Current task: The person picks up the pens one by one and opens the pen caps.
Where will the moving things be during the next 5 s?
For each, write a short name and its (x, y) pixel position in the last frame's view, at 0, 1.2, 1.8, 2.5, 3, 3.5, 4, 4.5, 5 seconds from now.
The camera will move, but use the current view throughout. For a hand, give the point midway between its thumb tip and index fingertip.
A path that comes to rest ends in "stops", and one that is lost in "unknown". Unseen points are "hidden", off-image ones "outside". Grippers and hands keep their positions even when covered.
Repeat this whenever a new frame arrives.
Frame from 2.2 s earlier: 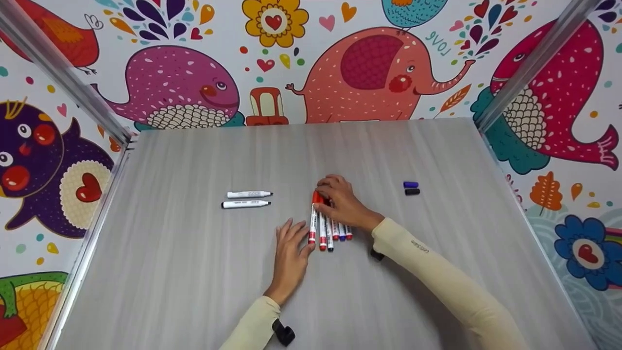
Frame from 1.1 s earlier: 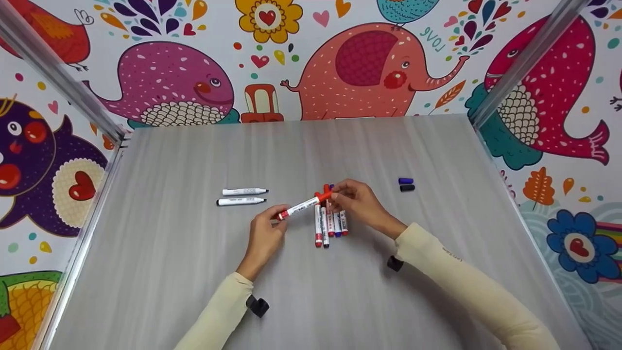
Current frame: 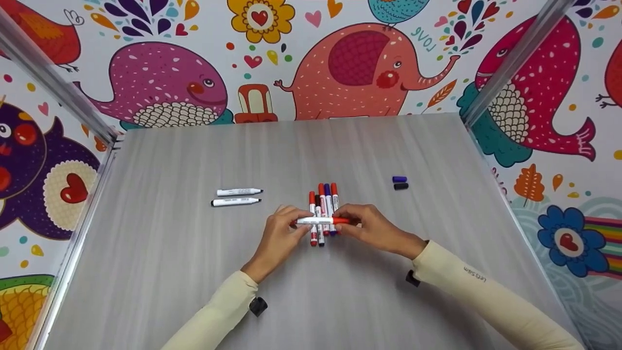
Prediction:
white marker with red end: (312, 221) (316, 220) (317, 223) (319, 221) (319, 216) (300, 217) (281, 219) (259, 220) (251, 217)
red marker cap: (341, 221) (345, 219) (342, 221) (341, 220) (354, 202) (364, 204) (368, 207) (380, 201) (390, 203)
left hand: (312, 226) (322, 224) (323, 227) (323, 224) (319, 222) (302, 224) (283, 226) (262, 226) (249, 224)
right hand: (332, 231) (331, 229) (331, 231) (336, 229) (348, 210) (358, 215) (363, 218) (378, 212) (388, 212)

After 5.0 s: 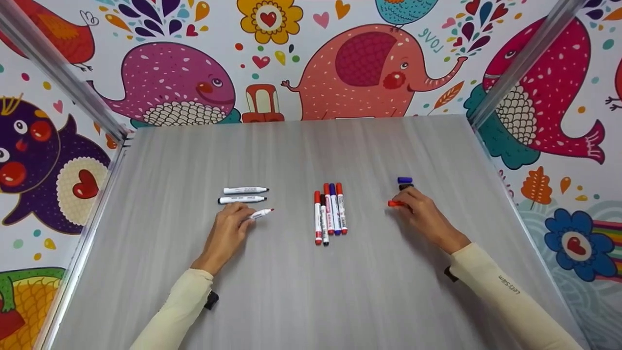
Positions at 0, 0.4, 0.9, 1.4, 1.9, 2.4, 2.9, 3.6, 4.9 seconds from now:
white marker with red end: (257, 215) (247, 217) (242, 215) (241, 214) (244, 210) (246, 208) (246, 208) (247, 205) (239, 206)
red marker cap: (395, 203) (400, 204) (406, 203) (407, 198) (406, 194) stops
left hand: (255, 222) (243, 221) (238, 220) (238, 219) (240, 214) (242, 212) (242, 212) (245, 212) (292, 230)
right hand: (393, 213) (399, 214) (406, 211) (407, 205) (405, 201) (405, 199) (407, 197) (404, 195) (352, 202)

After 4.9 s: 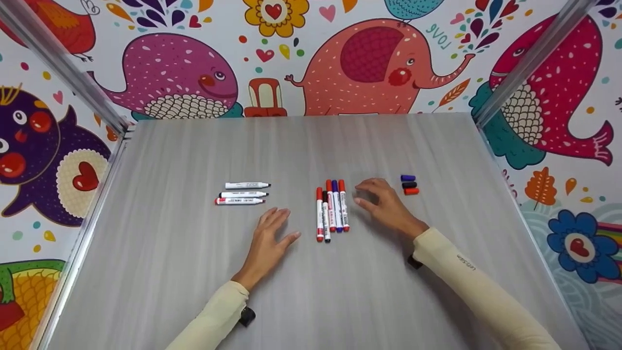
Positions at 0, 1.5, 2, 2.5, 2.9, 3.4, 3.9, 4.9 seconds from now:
white marker with red end: (320, 221) (320, 221) (319, 220) (318, 220) (314, 208) (313, 205) (315, 208) (325, 218)
red marker cap: (319, 193) (319, 193) (319, 193) (318, 193) (325, 183) (338, 187) (342, 206) (347, 219)
left hand: (294, 226) (318, 232) (320, 233) (319, 233) (311, 224) (306, 217) (314, 216) (329, 223)
right hand: (354, 199) (321, 199) (318, 200) (316, 200) (323, 190) (341, 190) (340, 212) (340, 225)

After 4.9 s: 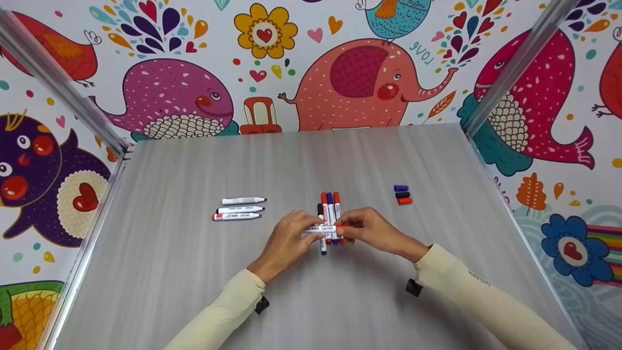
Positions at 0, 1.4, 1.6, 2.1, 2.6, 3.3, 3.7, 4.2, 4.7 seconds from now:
white marker with red end: (320, 229) (322, 229) (321, 229) (318, 231) (318, 230) (304, 230) (293, 231) (275, 234) (253, 234)
red marker cap: (341, 229) (341, 228) (340, 228) (337, 229) (339, 226) (354, 220) (365, 219) (380, 222) (397, 217)
left hand: (324, 235) (324, 233) (323, 234) (323, 235) (318, 236) (306, 237) (296, 238) (276, 239) (255, 239)
right hand: (334, 236) (330, 237) (330, 237) (330, 239) (334, 235) (348, 229) (361, 227) (376, 231) (395, 226)

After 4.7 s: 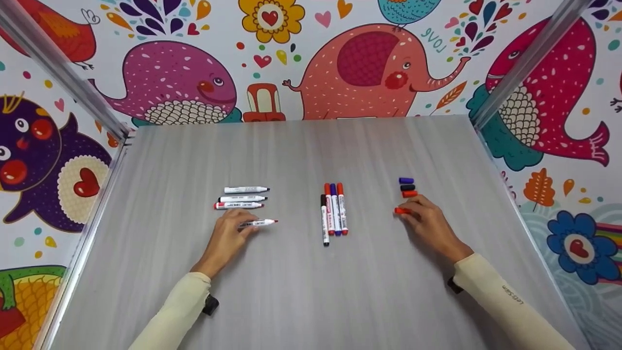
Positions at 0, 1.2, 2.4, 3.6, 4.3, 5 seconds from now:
white marker with red end: (256, 224) (238, 217) (246, 211) (247, 209) (238, 211) (238, 211)
red marker cap: (401, 210) (411, 201) stops
left hand: (258, 229) (235, 221) (243, 216) (260, 220) (281, 231) (294, 231)
right hand: (399, 219) (411, 207) (409, 205) (401, 204) (377, 207) (359, 205)

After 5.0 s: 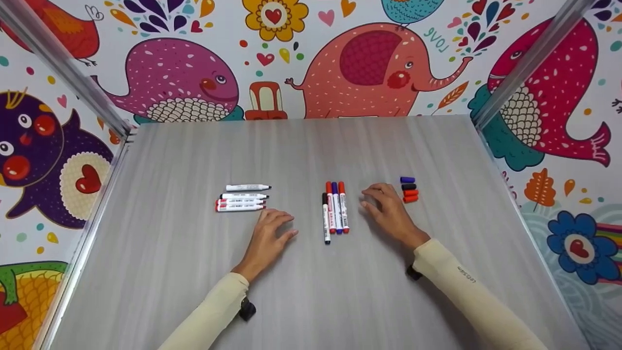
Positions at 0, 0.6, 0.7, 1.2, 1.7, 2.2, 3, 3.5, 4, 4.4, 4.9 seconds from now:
left hand: (296, 229) (307, 230) (309, 231) (316, 231) (325, 235) (330, 235) (327, 236) (316, 227) (312, 222) (319, 223) (327, 226)
right hand: (361, 204) (341, 207) (339, 207) (331, 209) (326, 206) (321, 206) (321, 204) (332, 197) (338, 213) (343, 219) (347, 226)

